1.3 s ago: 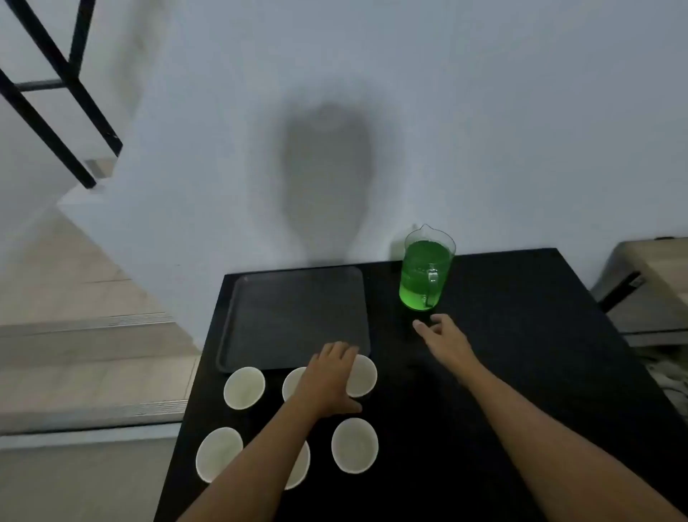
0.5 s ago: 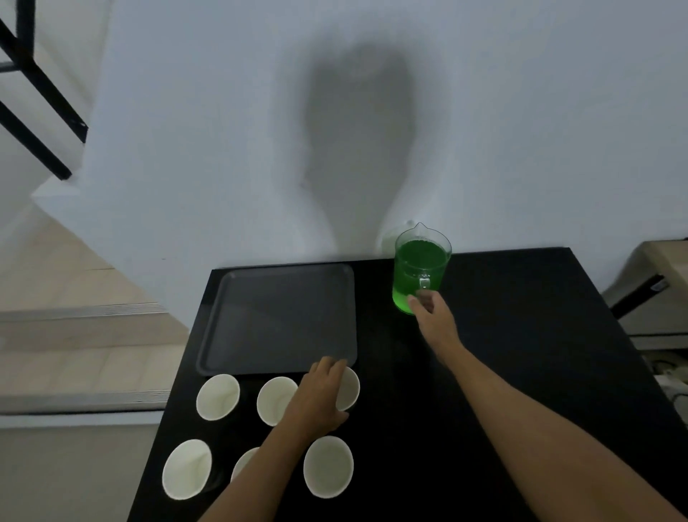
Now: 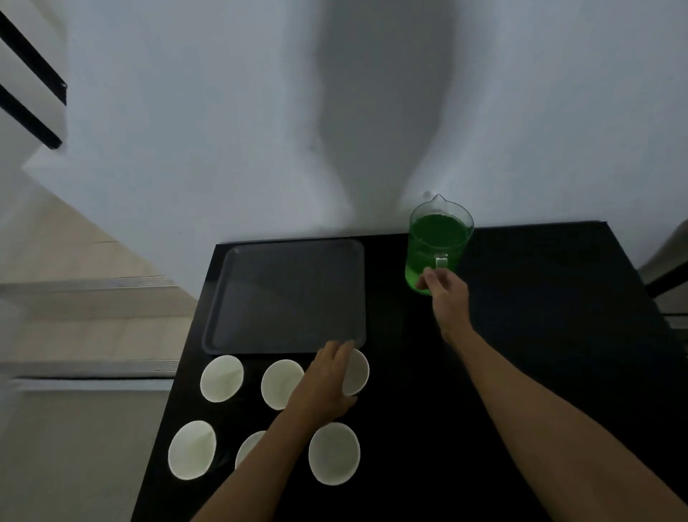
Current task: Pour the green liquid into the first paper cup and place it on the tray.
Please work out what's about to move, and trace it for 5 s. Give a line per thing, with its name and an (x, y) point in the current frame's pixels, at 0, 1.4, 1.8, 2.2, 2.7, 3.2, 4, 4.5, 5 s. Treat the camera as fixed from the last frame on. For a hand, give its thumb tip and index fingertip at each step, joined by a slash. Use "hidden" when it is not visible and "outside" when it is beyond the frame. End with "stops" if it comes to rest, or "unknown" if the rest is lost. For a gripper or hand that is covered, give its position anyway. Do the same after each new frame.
clear measuring pitcher: (436, 246) (427, 263) (433, 245) (444, 216) (450, 218) (453, 261) (453, 285) (458, 288) (460, 285)
dark paper cup: (355, 372) (333, 335) (319, 290) (326, 238) (334, 192) (332, 220) (328, 244) (331, 253) (333, 254)
left hand: (355, 395)/(352, 339) (343, 359)/(324, 302) (334, 315)/(311, 256) (349, 266)/(317, 207) (357, 219)/(322, 161) (359, 243)/(328, 190) (355, 268)/(324, 219) (356, 277)/(327, 230) (359, 276)/(330, 229)
right hand: (425, 273)/(418, 285) (446, 260)/(447, 286) (473, 230)/(473, 273) (517, 178)/(503, 248) (557, 164)/(555, 239) (546, 207)/(559, 270) (499, 235)/(536, 282) (482, 233)/(536, 278) (480, 227)/(535, 274)

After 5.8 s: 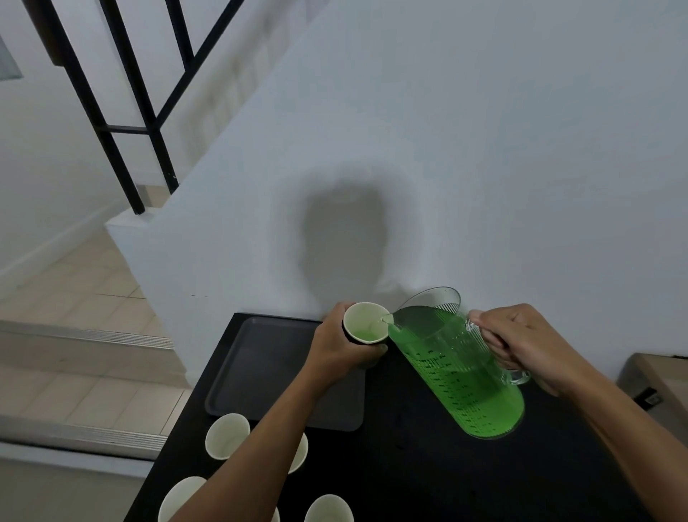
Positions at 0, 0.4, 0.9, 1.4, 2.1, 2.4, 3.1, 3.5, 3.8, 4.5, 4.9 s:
dark paper cup: (367, 329) (366, 330) (365, 332) (362, 334) (361, 337) (361, 339) (360, 342) (359, 344) stops
left hand: (384, 349)/(365, 312) (382, 349)/(365, 315) (382, 351)/(364, 316) (378, 353)/(361, 318) (376, 357)/(360, 323) (375, 359)/(359, 325) (374, 363)/(359, 329) stops
right hand: (468, 313)/(505, 347) (466, 312)/(504, 346) (464, 310)/(501, 344) (462, 311)/(497, 346) (460, 312)/(495, 347) (459, 314)/(494, 347) (456, 316)/(494, 350) (454, 317)/(490, 352) (454, 317)/(491, 352) (453, 319)/(491, 352) (462, 320)/(495, 357)

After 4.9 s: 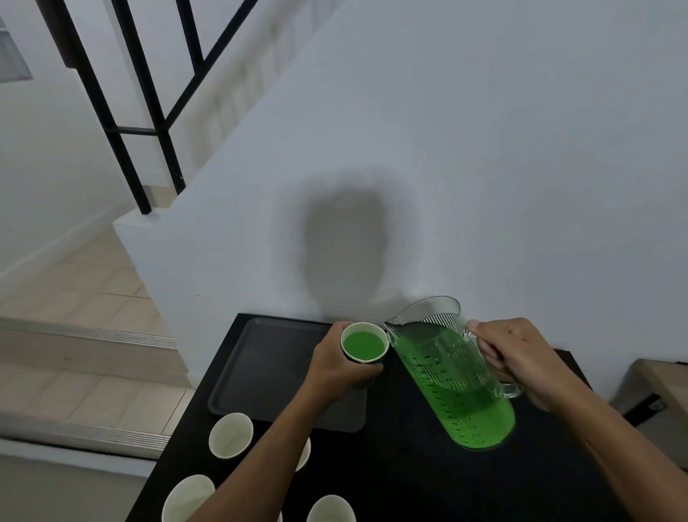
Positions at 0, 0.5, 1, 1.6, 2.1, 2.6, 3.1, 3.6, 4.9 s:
dark paper cup: (364, 349) (358, 350) (346, 358) (328, 366) (312, 373) (305, 372) (303, 373) (300, 372) (259, 338)
left hand: (378, 369)/(363, 334) (372, 370)/(355, 333) (356, 378)/(341, 342) (339, 389)/(325, 350) (325, 396)/(308, 359) (318, 395)/(302, 360) (315, 396)/(298, 360) (312, 395)/(297, 359) (271, 356)/(256, 330)
right hand: (466, 322)/(499, 359) (480, 321)/(498, 357) (477, 332)/(478, 362) (465, 347)/(464, 376) (463, 349)/(463, 375) (460, 347)/(460, 374) (459, 353)/(456, 381) (457, 358)/(453, 385) (458, 400)/(443, 418)

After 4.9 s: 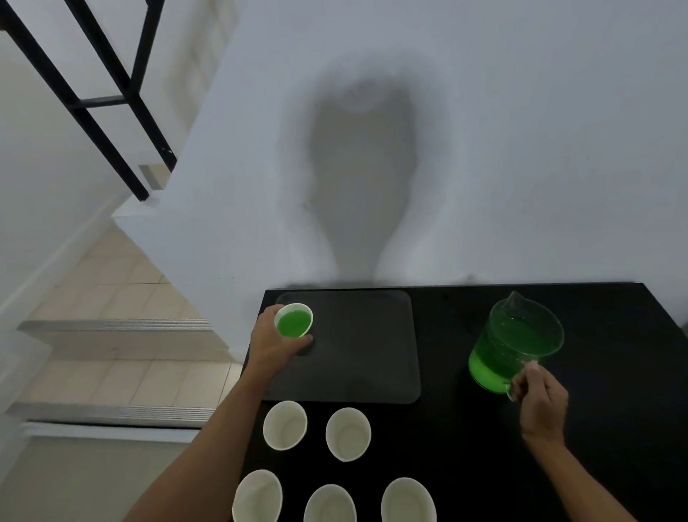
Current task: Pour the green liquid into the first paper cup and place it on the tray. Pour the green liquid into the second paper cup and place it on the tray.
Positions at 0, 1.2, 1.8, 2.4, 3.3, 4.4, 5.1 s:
clear measuring pitcher: (513, 343) (508, 341) (510, 340) (513, 344) (519, 349) (521, 347) (536, 368)
white paper cup: (409, 502) (409, 502) (409, 502) (409, 502) (409, 502) (424, 462) (412, 345)
left hand: (310, 340)/(289, 314) (297, 334)/(278, 314) (299, 333)/(280, 314) (266, 316)/(241, 307) outside/(431, 439) (428, 494)/(423, 425) (431, 368)/(404, 319)
right hand: (531, 364)/(517, 386) (528, 362)/(512, 386) (531, 365)/(514, 386) (534, 364)/(516, 389) (533, 363)/(514, 392) (533, 364)/(518, 391) (558, 362)/(563, 395)

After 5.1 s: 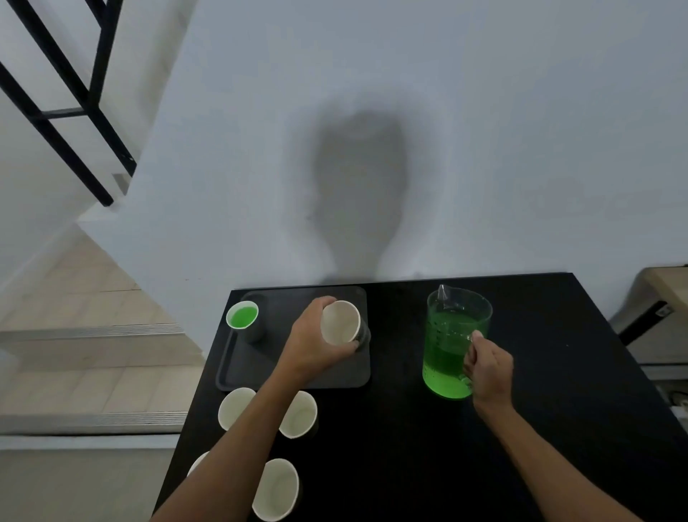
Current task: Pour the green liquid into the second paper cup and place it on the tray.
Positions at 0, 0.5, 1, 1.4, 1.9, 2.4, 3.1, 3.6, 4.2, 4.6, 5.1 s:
clear measuring pitcher: (454, 342) (455, 310) (455, 310) (464, 320) (475, 329) (479, 335) (479, 335) (479, 332) (477, 330) stops
white paper cup: (345, 326) (363, 284) (371, 277) (378, 287) (387, 295) (389, 301) stops
left hand: (358, 344)/(338, 304) (375, 298)/(354, 259) (382, 288)/(367, 254) (390, 298)/(380, 263) (398, 307)/(388, 269) (401, 314)/(391, 275) stops
right hand: (473, 337)/(472, 363) (490, 292)/(499, 326) (485, 268)/(513, 303) (481, 270)/(516, 301) (481, 273)/(519, 305) (480, 276)/(522, 310) (477, 275)/(518, 308) (474, 274)/(514, 305) (471, 272)/(510, 303) (472, 270)/(510, 302) (469, 268)/(509, 297)

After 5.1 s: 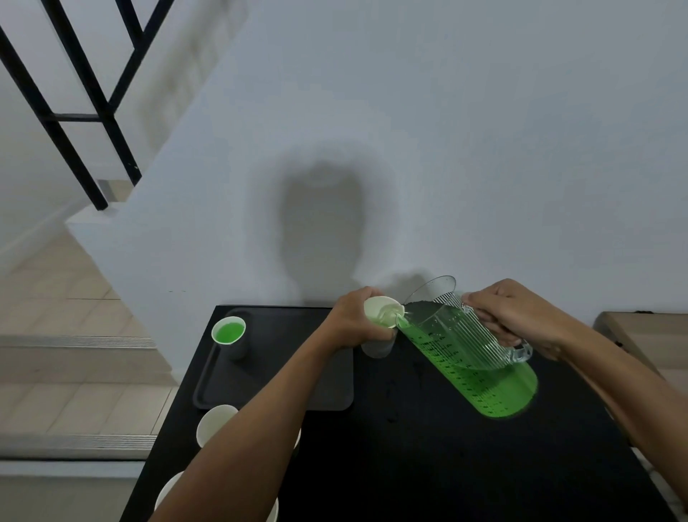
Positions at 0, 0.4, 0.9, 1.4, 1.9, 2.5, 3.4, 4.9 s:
left hand: (393, 333)/(386, 301) (392, 332)/(386, 300) (393, 335)/(387, 303) (393, 336)/(387, 306) (393, 337)/(388, 307) (392, 339)/(388, 308) (393, 343)/(388, 314) (392, 344)/(390, 316)

